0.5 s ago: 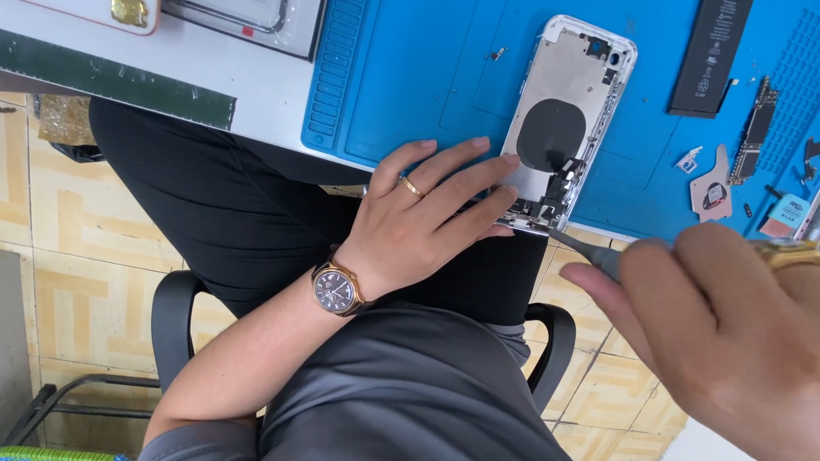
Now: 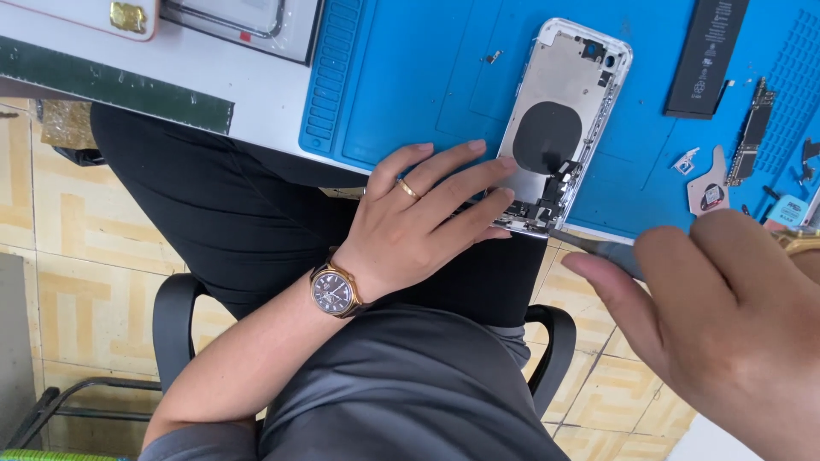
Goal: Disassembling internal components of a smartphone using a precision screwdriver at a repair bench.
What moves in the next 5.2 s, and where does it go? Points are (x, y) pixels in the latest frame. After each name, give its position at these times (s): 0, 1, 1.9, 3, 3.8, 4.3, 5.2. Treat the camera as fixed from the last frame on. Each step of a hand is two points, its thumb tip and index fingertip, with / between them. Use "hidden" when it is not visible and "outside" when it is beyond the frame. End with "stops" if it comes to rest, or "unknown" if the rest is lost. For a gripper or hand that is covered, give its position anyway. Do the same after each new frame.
grey and yellow precision screwdriver: (625, 259) (586, 107) (705, 265) (705, 266) (724, 277) (707, 274) (661, 286)
left hand: (517, 222)/(504, 196) (519, 223)/(512, 195) (542, 288)/(547, 271) (545, 285)/(552, 270) (538, 236)/(550, 209) (540, 227)/(546, 202) (523, 209)/(537, 199)
right hand: (589, 298)/(630, 255) (550, 124)/(571, 85) (742, 268)/(687, 240) (739, 269)/(688, 244) (743, 288)/(715, 250) (713, 286)/(692, 247) (600, 326)/(648, 273)

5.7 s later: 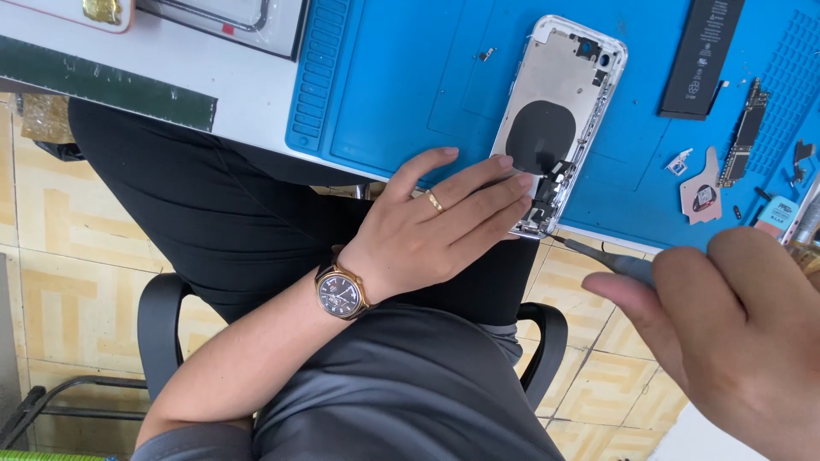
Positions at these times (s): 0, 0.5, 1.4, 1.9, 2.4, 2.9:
grey and yellow precision screwdriver: (641, 270) (616, 269) (585, 111) (724, 291) (734, 325) (738, 335)
left hand: (512, 209)/(526, 198) (518, 211)/(527, 199) (515, 210)/(534, 195) (551, 264)/(548, 222) (558, 288)/(575, 295) (566, 295)/(566, 296)
right hand: (607, 314)/(656, 273) (609, 310)/(633, 274) (550, 127)/(589, 83) (766, 317)/(744, 270) (784, 355)/(736, 304) (790, 364)/(743, 303)

